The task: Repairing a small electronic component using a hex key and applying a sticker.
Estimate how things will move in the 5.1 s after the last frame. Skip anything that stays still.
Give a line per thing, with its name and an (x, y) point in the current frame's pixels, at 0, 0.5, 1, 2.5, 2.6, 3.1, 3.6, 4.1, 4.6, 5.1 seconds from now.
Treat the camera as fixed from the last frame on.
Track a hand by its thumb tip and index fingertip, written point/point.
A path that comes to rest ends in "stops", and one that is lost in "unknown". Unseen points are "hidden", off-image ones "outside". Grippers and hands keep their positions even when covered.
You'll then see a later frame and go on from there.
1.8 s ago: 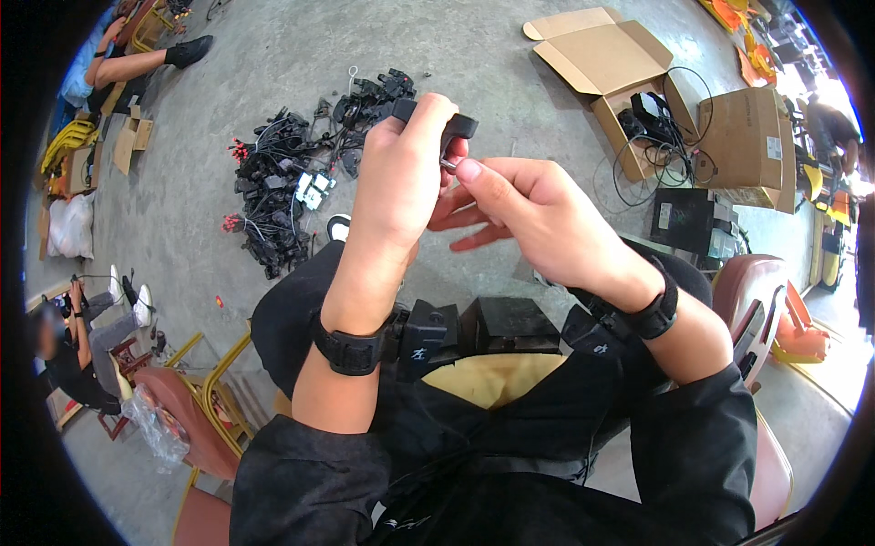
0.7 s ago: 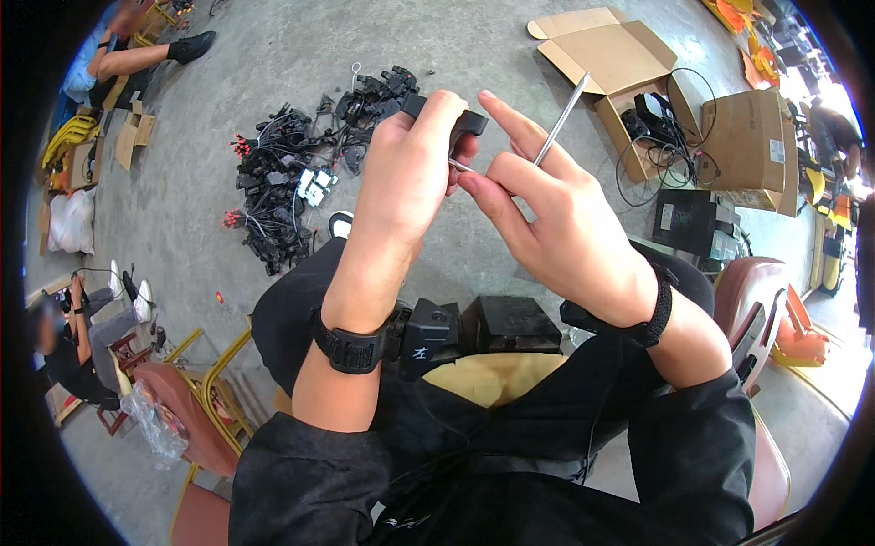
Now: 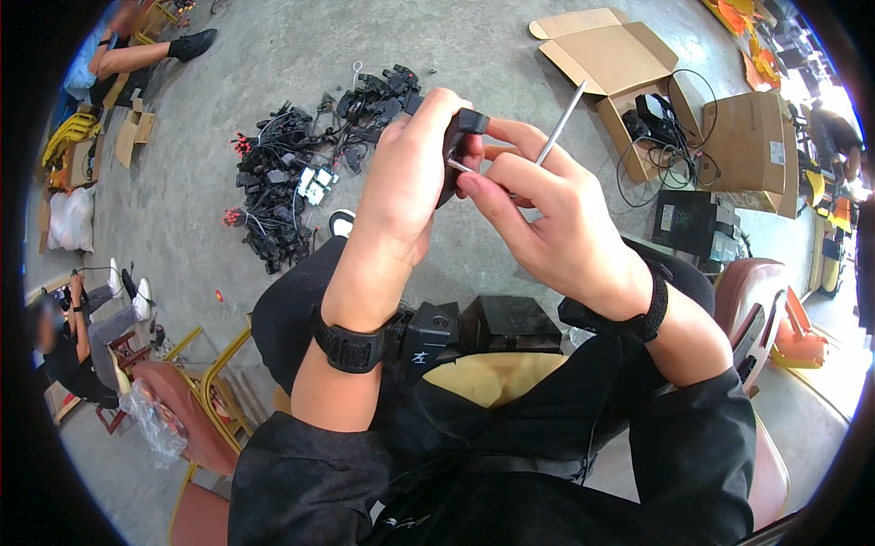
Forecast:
silver L-shaped hex key: (550, 143) (545, 138) (542, 137) (473, 173) (473, 179) (555, 152) (547, 152) (465, 176) (544, 146) (538, 152)
left hand: (454, 95)/(476, 135) (451, 93)/(478, 140) (450, 98)/(481, 143) (452, 107)/(471, 150) (443, 103)/(467, 144) (456, 114)/(472, 155) (451, 113)/(467, 153) (454, 110)/(475, 150) (447, 108)/(471, 139) (440, 108)/(465, 145)
right hand: (470, 190)/(482, 188) (473, 177)/(484, 192) (477, 175)/(495, 212) (485, 183)/(512, 241) (480, 178)/(505, 239) (482, 197)/(507, 201) (474, 200)/(493, 207) (476, 184)/(487, 234) (482, 209)/(486, 192) (482, 206)/(480, 190)

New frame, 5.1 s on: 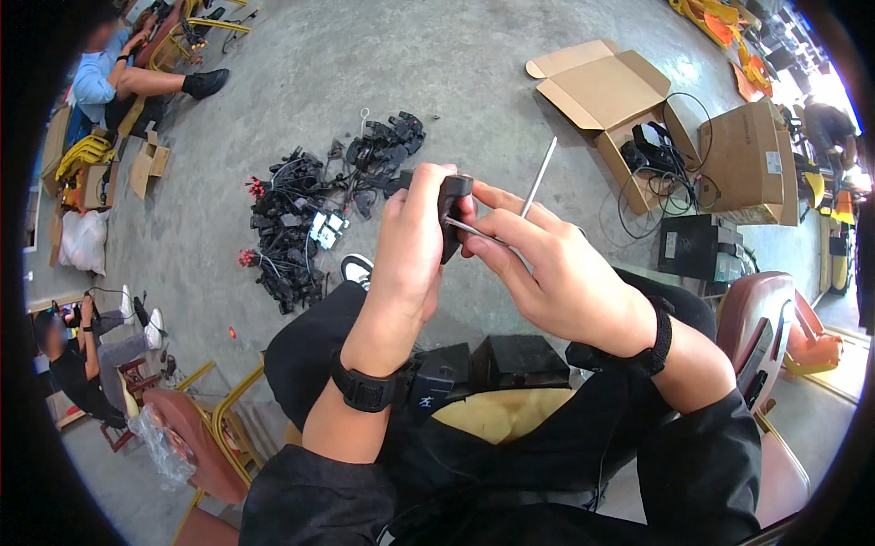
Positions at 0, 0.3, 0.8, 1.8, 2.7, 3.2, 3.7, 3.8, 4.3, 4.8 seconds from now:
right hand: (480, 252)/(478, 237) (470, 249)/(475, 230) (469, 240)/(473, 236) (477, 233)/(490, 233) (477, 233)/(489, 230) (483, 225)/(491, 226) (480, 234)/(487, 232) (479, 234)/(486, 232) (477, 238)/(492, 233) (480, 227)/(488, 254)

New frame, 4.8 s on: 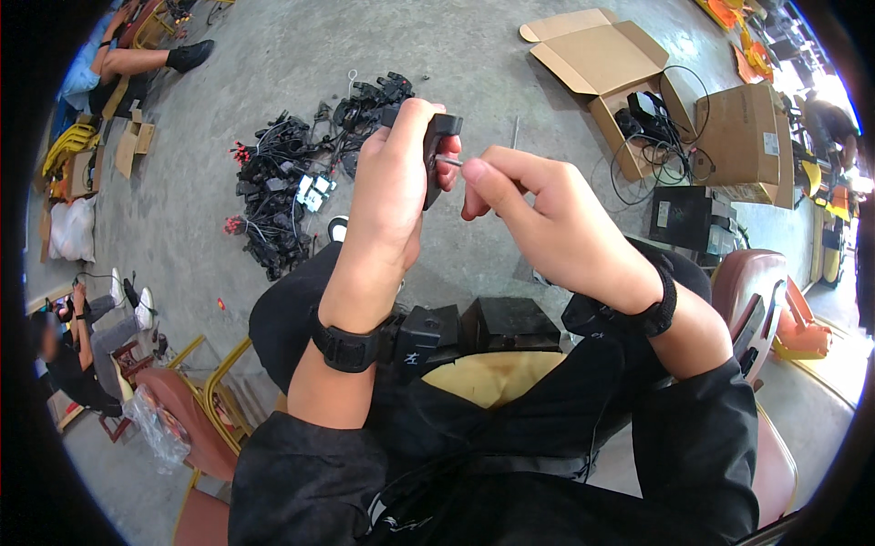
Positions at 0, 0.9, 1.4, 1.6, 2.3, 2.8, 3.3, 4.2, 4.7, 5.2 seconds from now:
black plastic electronic component: (433, 145) (436, 151) (445, 142) (447, 136) (430, 191) (443, 305) (419, 348) (410, 340) (424, 319) (423, 308)
silver L-shaped hex key: (514, 142) (519, 139) (510, 152) (453, 170) (493, 208) (468, 320) (495, 323) (500, 334) (504, 302) (502, 299)
left hand: (429, 102)/(447, 134) (432, 104)/(452, 132) (438, 102)/(457, 139) (438, 104)/(461, 145) (498, 196)/(481, 226) (465, 284)/(461, 300) (392, 306)/(427, 343) (384, 304)/(415, 337) (405, 279)/(434, 311) (407, 275)/(430, 309)
right hand: (471, 175)/(478, 206) (473, 190)/(486, 183) (464, 186)/(479, 207) (468, 169)/(471, 233) (479, 211)/(460, 237) (472, 329)/(465, 328) (458, 372)/(457, 352) (451, 381)/(458, 358) (469, 349)/(459, 335) (473, 346)/(468, 342)

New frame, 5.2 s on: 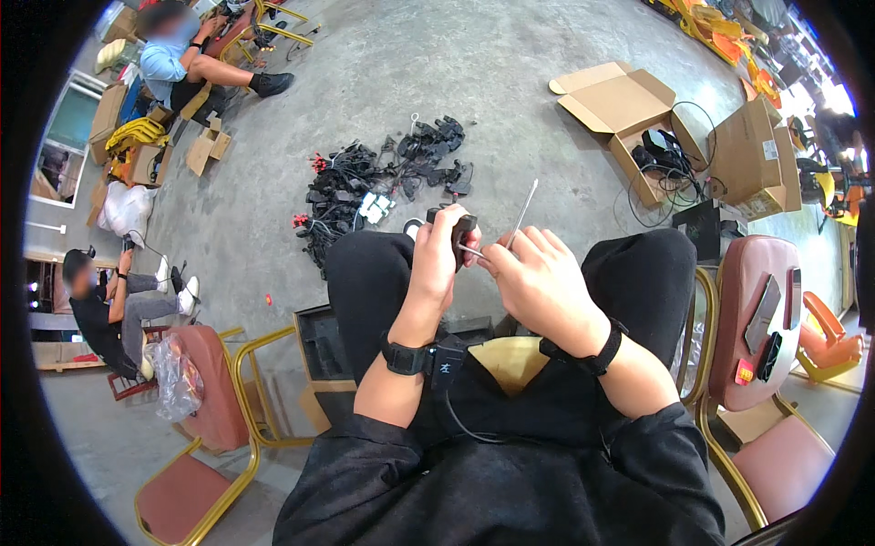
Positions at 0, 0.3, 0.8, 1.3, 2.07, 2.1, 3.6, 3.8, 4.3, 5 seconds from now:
black plastic electronic component: (461, 235) (461, 238) (460, 240) (465, 236) (461, 238) (461, 239) (457, 240) (456, 239) (428, 227) (405, 226)
silver L-shaped hex key: (518, 224) (473, 256) (518, 232) (478, 257) (515, 236) (515, 237) (507, 244) (510, 239) (457, 303) (388, 501)
left hand: (451, 206)/(466, 237) (453, 210)/(463, 238) (452, 210)/(467, 240) (455, 210)/(469, 234) (453, 202)/(469, 237) (454, 203)/(468, 237) (451, 201)/(469, 234) (448, 200)/(468, 233) (422, 187)/(436, 214) (398, 187)/(413, 213)
right hand: (497, 267)/(493, 259) (481, 271)/(485, 285) (484, 266)/(499, 267) (481, 272)/(498, 281) (480, 269)/(495, 266) (479, 269)/(495, 266) (474, 271)/(486, 265) (476, 267)/(491, 263) (453, 345)/(454, 354) outside/(371, 542)

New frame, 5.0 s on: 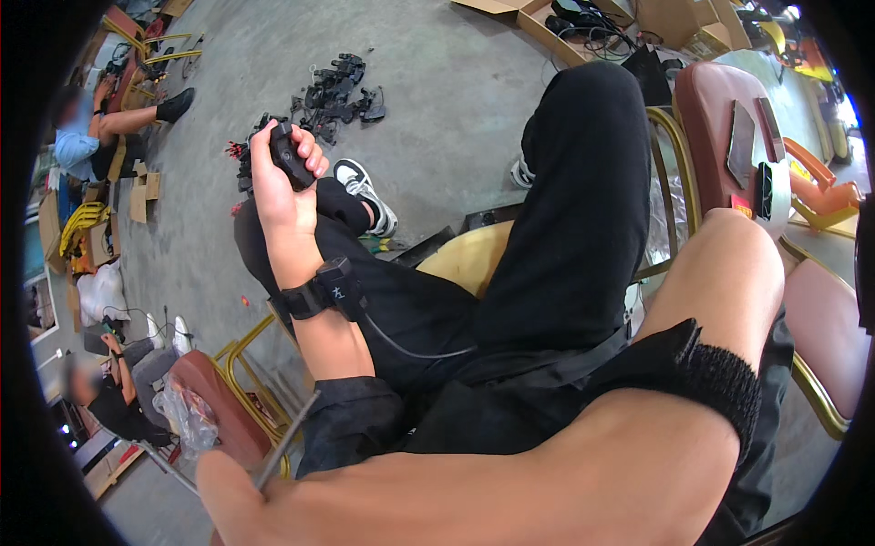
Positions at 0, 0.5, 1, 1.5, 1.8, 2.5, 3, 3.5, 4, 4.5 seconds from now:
black plastic electronic component: (288, 156) (292, 162) (307, 158) (329, 156) (336, 149) (340, 143) (338, 141) (336, 155) stops
silver L-shaped hex key: (280, 448) (381, 466) (326, 190) (357, 161) (364, 158) (397, 139) (355, 157) (355, 164) (394, 127) (391, 121)
left hand: (267, 122)/(292, 140) (271, 127)/(296, 145) (285, 123)/(314, 138) (307, 118)/(341, 145) (317, 115)/(351, 143) (324, 115)/(357, 141) (319, 119)/(350, 137) (310, 121)/(350, 140) (316, 121)/(349, 141) (319, 119)/(350, 140)
right hand: (330, 518)/(258, 501) (379, 538)/(339, 500) (359, 212)/(375, 239) (370, 181)/(371, 166) (378, 175)/(391, 164) (384, 180)/(401, 177) (370, 147)/(372, 190) (365, 179)/(381, 187) (372, 180)/(382, 169) (365, 179)/(364, 163)

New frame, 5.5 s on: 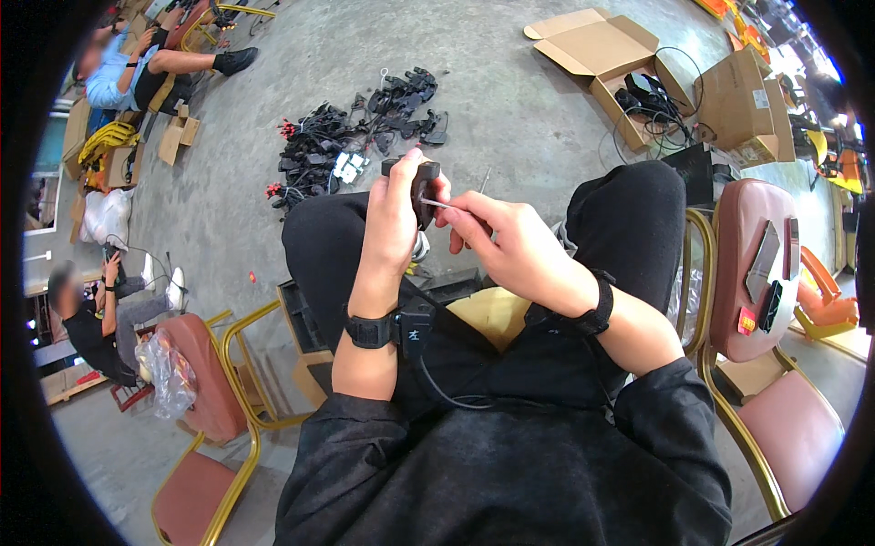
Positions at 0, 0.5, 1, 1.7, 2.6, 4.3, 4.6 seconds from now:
black plastic electronic component: (424, 191) (425, 191) (420, 192) (422, 193) (423, 194) (422, 186) (396, 196)
silver L-shaped hex key: (448, 206) (489, 183) (441, 204) (440, 205) (490, 178) (443, 196) (411, 169)
left hand: (409, 151)/(436, 182) (412, 151)/(438, 182) (404, 151)/(434, 184) (407, 151)/(431, 187) (409, 153)/(430, 191) (442, 180)/(440, 178) (394, 157)/(396, 160)
right hand: (452, 221)/(451, 226) (449, 224)/(454, 209) (448, 219)/(451, 223) (454, 216)/(453, 229) (452, 225)/(459, 218) (449, 194)/(452, 226) (669, 203)/(684, 183)

